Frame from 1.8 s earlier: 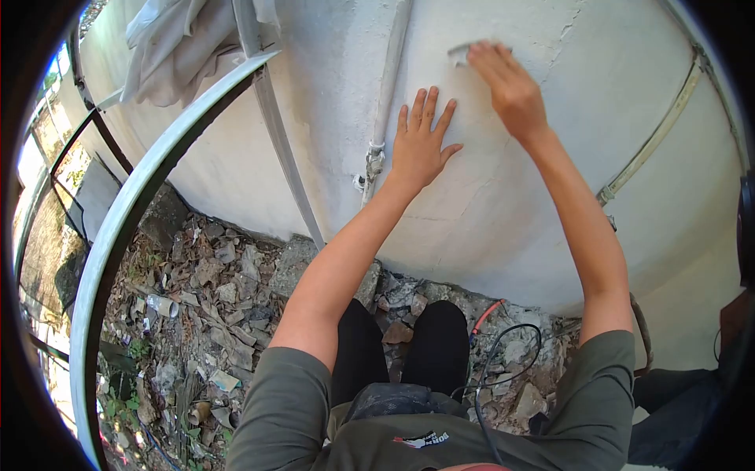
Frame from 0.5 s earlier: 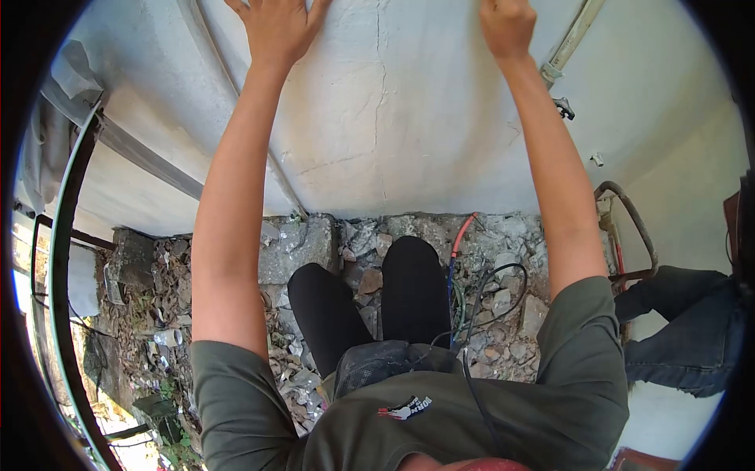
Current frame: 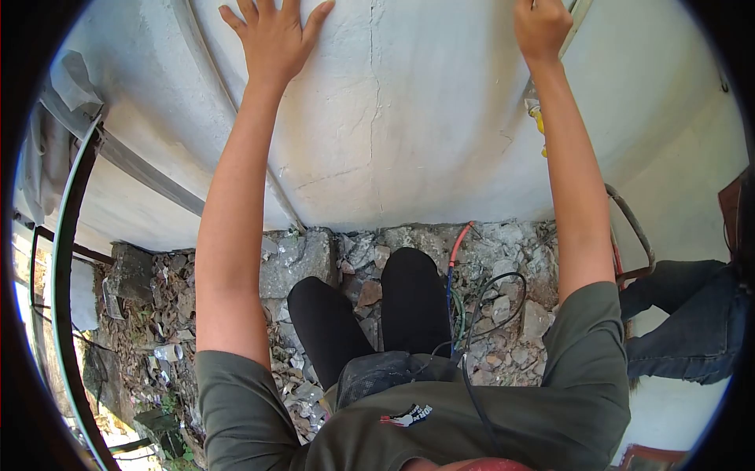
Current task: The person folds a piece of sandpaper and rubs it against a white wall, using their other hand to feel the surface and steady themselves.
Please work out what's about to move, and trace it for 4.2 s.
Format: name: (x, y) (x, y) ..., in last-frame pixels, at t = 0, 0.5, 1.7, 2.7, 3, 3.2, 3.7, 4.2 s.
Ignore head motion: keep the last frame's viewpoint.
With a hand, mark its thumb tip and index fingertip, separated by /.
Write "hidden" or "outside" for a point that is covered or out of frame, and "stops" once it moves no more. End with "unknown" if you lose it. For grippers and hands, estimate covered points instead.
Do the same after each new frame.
folded grey sandpaper: hidden outside (472, 0) (401, 62) (411, 63) (418, 64) (457, 51) outside
right hand: outside (518, 21)/(508, 2) (480, 20)/(469, 1) (420, 70)/(399, 60) outside (441, 73)/(421, 59) (459, 65)/(455, 55) (467, 12)/(460, 1)

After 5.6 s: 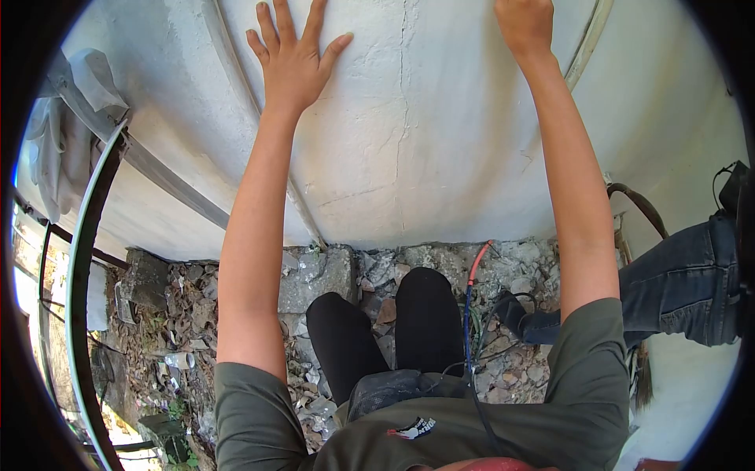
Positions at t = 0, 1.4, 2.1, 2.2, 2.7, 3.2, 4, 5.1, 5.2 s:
folded grey sandpaper: hidden (419, 29) outside outside outside outside (488, 8) (488, 28) (496, 24)
right hand: outside (432, 49)/(418, 34) outside outside outside outside (489, 9)/(491, 6) (497, 48)/(494, 35) (502, 42)/(501, 32)

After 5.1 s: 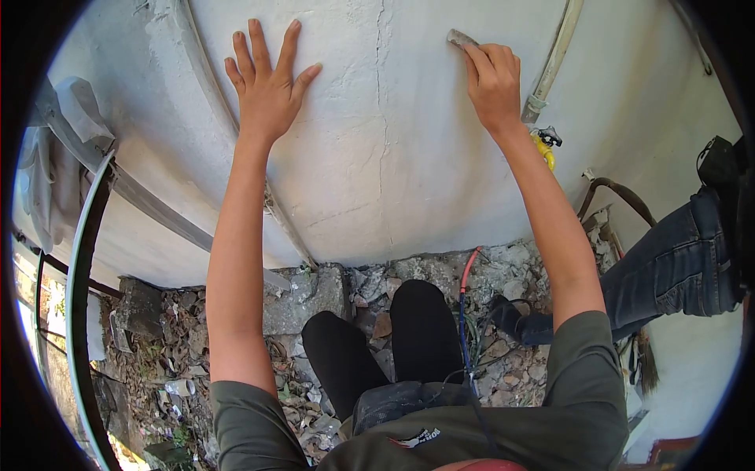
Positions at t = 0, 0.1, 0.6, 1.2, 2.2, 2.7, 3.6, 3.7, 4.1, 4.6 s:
folded grey sandpaper: (460, 40) (468, 35) (459, 30) (449, 25) (463, 44) (454, 53) (398, 93) (391, 99) (431, 81) (486, 62)
right hand: (470, 58)/(467, 46) (475, 53)/(473, 43) outside (465, 33)/(446, 14) (472, 58)/(467, 46) (457, 66)/(452, 55) (412, 29)/(402, 16) (403, 106)/(389, 95) (523, 2)/outside (489, 77)/(489, 66)

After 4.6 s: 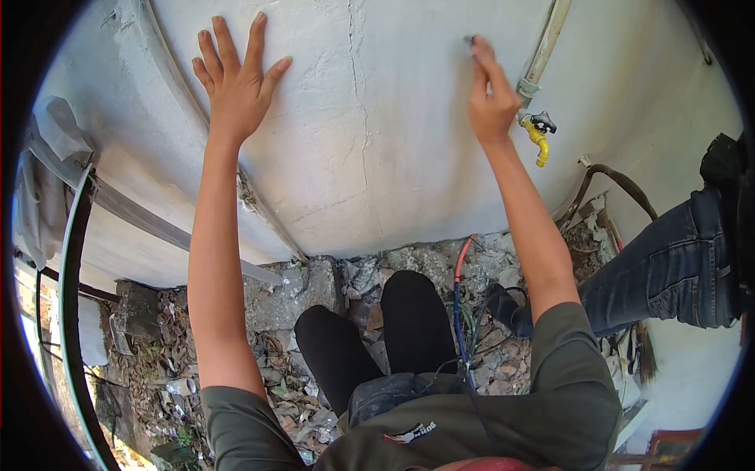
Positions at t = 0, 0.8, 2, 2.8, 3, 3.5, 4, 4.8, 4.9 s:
folded grey sandpaper: (472, 45) hidden hidden outside (420, 83) (408, 21) outside (406, 84) (424, 74)
right hand: (476, 60)/(475, 48) (513, 10)/outside (498, 6)/outside (452, 5)/outside (418, 92)/(411, 83) (407, 37)/(398, 24) (468, 2)/outside (407, 94)/(394, 85) (428, 84)/(419, 74)

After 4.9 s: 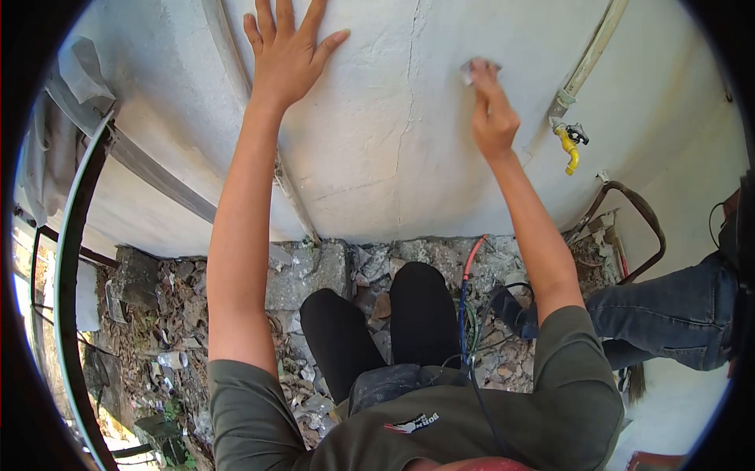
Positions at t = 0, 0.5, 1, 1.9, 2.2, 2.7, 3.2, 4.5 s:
folded grey sandpaper: (478, 69) (436, 95) (433, 62) outside hidden hidden hidden (543, 147)
right hand: (480, 80)/(475, 69) (442, 97)/(436, 87) unknown

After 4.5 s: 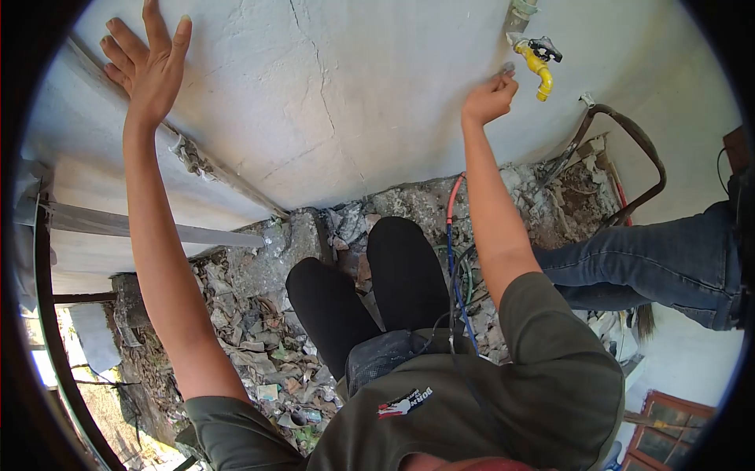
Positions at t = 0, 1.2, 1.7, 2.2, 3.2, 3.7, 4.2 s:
folded grey sandpaper: (507, 71) (479, 86) (462, 99) (487, 83) (514, 70) (497, 87) (479, 105)
right hand: (494, 79)/(497, 76) (472, 94)/(474, 91) (466, 106)/(468, 104) (481, 91)/(483, 89) (509, 80)/(512, 78) unknown

